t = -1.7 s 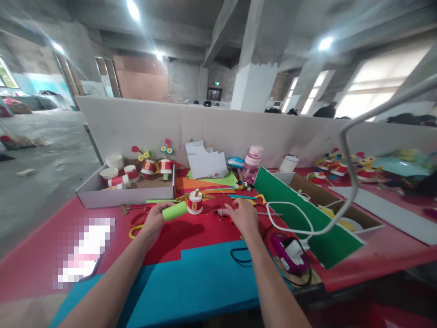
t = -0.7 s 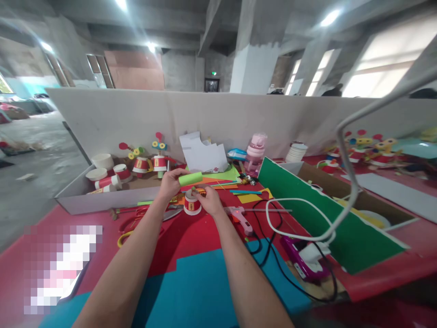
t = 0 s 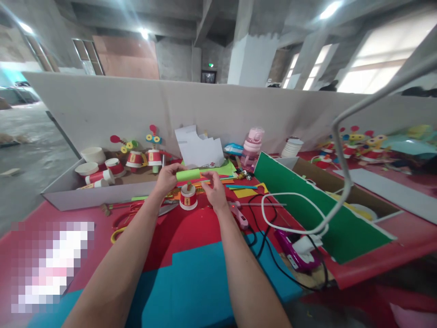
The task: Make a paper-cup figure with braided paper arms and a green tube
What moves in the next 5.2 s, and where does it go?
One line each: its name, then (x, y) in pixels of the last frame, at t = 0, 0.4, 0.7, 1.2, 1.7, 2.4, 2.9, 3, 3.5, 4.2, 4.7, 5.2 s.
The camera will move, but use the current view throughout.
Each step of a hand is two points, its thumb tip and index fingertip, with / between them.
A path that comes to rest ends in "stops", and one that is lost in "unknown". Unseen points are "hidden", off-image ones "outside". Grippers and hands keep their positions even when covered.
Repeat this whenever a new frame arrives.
left hand: (186, 176)/(188, 171) (185, 175)/(187, 168) (178, 173)/(176, 169) (180, 179)/(178, 181) (179, 182)/(177, 183) (180, 185)/(178, 186) (179, 185)/(177, 186) (179, 185)/(178, 186) (175, 189)/(175, 182) (190, 180)/(186, 167) (189, 182)/(186, 176) (189, 184)/(188, 179)
right hand: (202, 180)/(201, 174) (201, 179)/(200, 180) (200, 180)/(198, 180) (201, 180)/(199, 180) (201, 181)/(199, 180) (200, 183)/(198, 182) (198, 182)/(198, 181) (198, 181)/(199, 179) (207, 177)/(203, 177) (199, 183)/(199, 185) stops

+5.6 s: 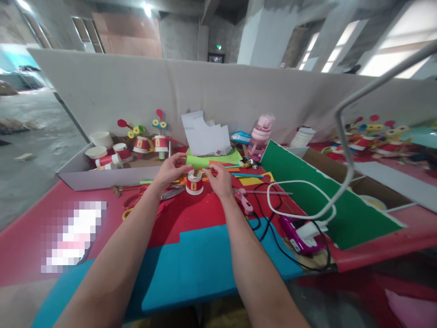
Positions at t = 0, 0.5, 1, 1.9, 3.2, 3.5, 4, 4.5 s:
left hand: (193, 167)/(191, 157) (183, 155)/(184, 147) (196, 166)/(201, 161) (194, 168)/(198, 161) (182, 153)/(184, 153) (175, 150)/(178, 150) (189, 157)/(192, 152) (192, 161)/(196, 154)
right hand: (205, 168)/(205, 169) (219, 161)/(212, 162) (206, 169)/(203, 171) (206, 169)/(204, 170) (218, 163)/(212, 161) (214, 164)/(212, 160) (199, 173)/(202, 169) (195, 172)/(194, 170)

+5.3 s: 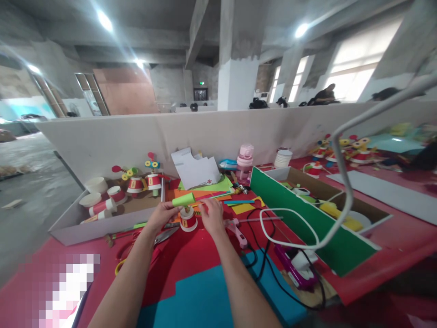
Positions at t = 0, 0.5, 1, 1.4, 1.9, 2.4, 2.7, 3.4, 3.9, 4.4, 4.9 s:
right hand: (202, 204)/(199, 202) (183, 218)/(190, 208) (186, 218)/(188, 209) (202, 213)/(203, 201) (197, 209)/(192, 202) (196, 209)/(197, 200) (197, 209)/(197, 209) stops

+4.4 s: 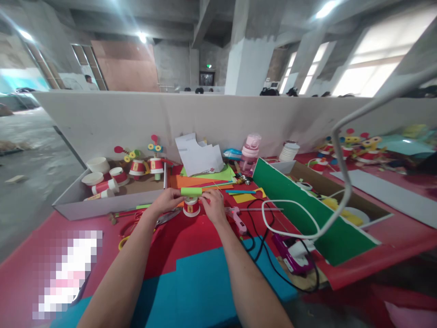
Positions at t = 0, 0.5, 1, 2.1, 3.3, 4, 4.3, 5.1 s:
left hand: (186, 198)/(183, 204) (186, 198)/(184, 204) (186, 195)/(181, 201) (177, 186)/(177, 181) (179, 212)/(182, 207) (157, 225)/(184, 209) (154, 220)/(181, 211) (172, 212)/(175, 215)
right hand: (201, 196)/(199, 198) (201, 196)/(199, 198) (202, 194)/(199, 194) (213, 189)/(208, 184) (186, 224)/(188, 226) (174, 259)/(170, 279) (161, 279)/(168, 288) (239, 223)/(243, 222)

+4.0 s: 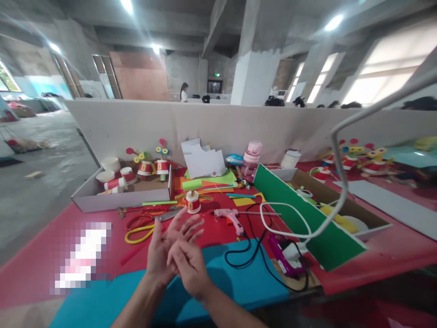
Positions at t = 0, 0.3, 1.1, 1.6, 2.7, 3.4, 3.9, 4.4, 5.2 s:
pink glue gun: (231, 217) (231, 217) (231, 217) (228, 209) stops
small green paper piece: hidden hidden hidden hidden (204, 203) (189, 215) (188, 219) (186, 217) (184, 218)
left hand: (162, 216)/(186, 205) (159, 212)/(183, 206) (175, 208)/(177, 212) (175, 210)/(176, 213) (179, 210)/(180, 217) (186, 215)/(183, 218) (190, 218)/(186, 222) (186, 214)/(183, 218) (150, 206)/(151, 208)
right hand: (175, 244)/(170, 263) (163, 260)/(168, 271) (236, 223)/(241, 223) (235, 215)/(237, 213) (209, 198)/(209, 199) (191, 211)/(194, 214) stops

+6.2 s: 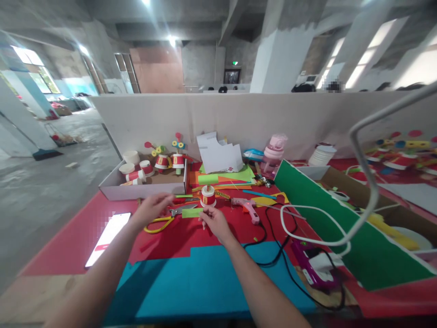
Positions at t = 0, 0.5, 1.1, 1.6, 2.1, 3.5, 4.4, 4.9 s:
small green paper piece: (192, 213) (177, 204) (165, 207) stops
left hand: (172, 199)/(175, 201) (172, 200)/(173, 202) (174, 196)/(177, 199) (172, 194)/(174, 197) (188, 197)/(186, 200) (196, 203)/(191, 200) (206, 200)/(203, 195) (211, 200)/(206, 191)
right hand: (200, 212)/(201, 215) (198, 214)/(199, 219) (199, 213)/(199, 218) (199, 212)/(199, 218) (198, 213)/(198, 217) (206, 205)/(204, 209) (215, 205)/(217, 197) (215, 207)/(215, 197)

